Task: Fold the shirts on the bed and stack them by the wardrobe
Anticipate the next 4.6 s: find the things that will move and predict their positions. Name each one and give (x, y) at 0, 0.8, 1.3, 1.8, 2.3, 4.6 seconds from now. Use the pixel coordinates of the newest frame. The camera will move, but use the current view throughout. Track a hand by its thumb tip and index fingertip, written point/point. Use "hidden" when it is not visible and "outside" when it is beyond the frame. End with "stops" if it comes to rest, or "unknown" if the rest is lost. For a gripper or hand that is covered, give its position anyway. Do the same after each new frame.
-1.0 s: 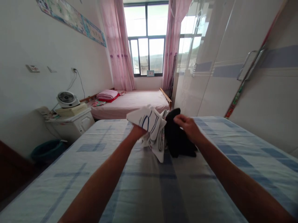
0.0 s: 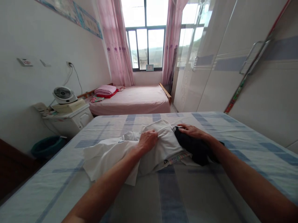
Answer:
black polo shirt with white collar: (197, 147) (205, 142) (205, 142) (205, 142) (205, 142) (209, 143)
white shirt with black script lettering: (161, 147) (141, 139) (142, 139) (122, 129) (126, 135) hidden
white shirt with pink cartoon print: (178, 159) (167, 147) (168, 148) (157, 113) (149, 117) hidden
left hand: (157, 136)/(157, 139) (124, 116)/(124, 117) (119, 124)/(120, 127) (113, 107)/(113, 110) (112, 108)/(114, 109) unknown
right hand: (179, 130)/(175, 129) (171, 133)/(170, 133) (167, 133)/(166, 131) (169, 98)/(169, 100) (161, 97)/(159, 98) (209, 114)/(208, 113)

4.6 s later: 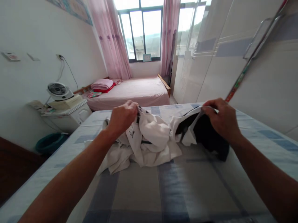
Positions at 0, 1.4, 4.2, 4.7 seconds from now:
black polo shirt with white collar: (207, 133) (110, 138) hidden (189, 150)
white shirt with blue line pattern: (114, 159) (51, 142) hidden hidden
cream shirt with navy print: hidden (91, 140) (81, 142) (87, 142)
right hand: (208, 103)/(208, 102) (99, 127)/(96, 121) unknown

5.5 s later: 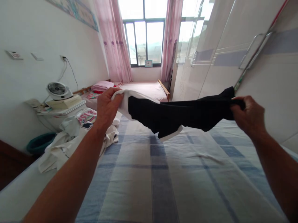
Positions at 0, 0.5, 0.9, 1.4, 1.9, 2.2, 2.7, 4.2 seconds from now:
black polo shirt with white collar: (177, 115) (184, 152) (180, 152) (166, 123) (167, 128) (167, 121) (161, 150) (163, 152)
left hand: (124, 97)/(125, 96) (133, 130)/(133, 130) (138, 129)/(137, 130) (131, 100)/(130, 98) (139, 139)/(142, 136) (135, 110)/(135, 116) (129, 134)/(129, 133) (139, 119)/(139, 119)
right hand: (231, 107)/(231, 101) (221, 136)/(217, 133) (214, 139)/(212, 138) (203, 107)/(204, 104) (179, 143)/(177, 135) (180, 120)/(177, 120) (203, 133)/(200, 134) unknown

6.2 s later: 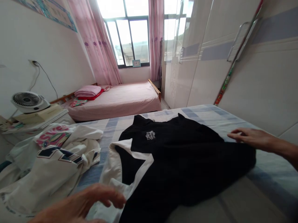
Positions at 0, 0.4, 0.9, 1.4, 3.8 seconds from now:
black polo shirt with white collar: (172, 161) (172, 161) (174, 157) (171, 139) (173, 168)
left hand: (106, 203)/(115, 187) (128, 128)/(125, 134) (130, 120)/(130, 122) (102, 97)/(103, 94) (108, 206)/(121, 187)
right hand: (227, 131)/(230, 133) (189, 117)/(189, 119) (189, 109)/(188, 109) (222, 80)/(219, 78) (243, 156)/(243, 154)

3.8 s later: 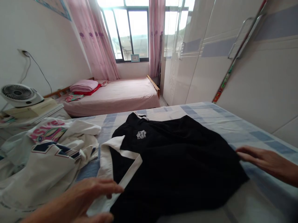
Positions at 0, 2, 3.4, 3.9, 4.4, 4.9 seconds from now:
black polo shirt with white collar: (172, 162) (173, 158) (169, 149) (165, 145) (165, 148) (165, 148)
right hand: (240, 151)/(240, 149) (209, 126)/(211, 131) (174, 112)/(174, 110) (169, 113)/(169, 109) (178, 123)/(178, 118) (178, 124)/(177, 119)

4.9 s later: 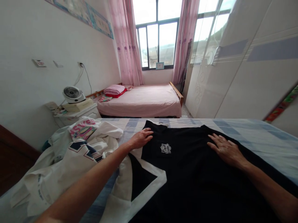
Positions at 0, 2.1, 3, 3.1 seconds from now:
black polo shirt with white collar: (191, 173) (187, 149) (193, 156) (192, 159)
right hand: (211, 145)/(208, 137) (268, 167)/(257, 147) (275, 175)/(263, 163) (275, 173)/(266, 168)

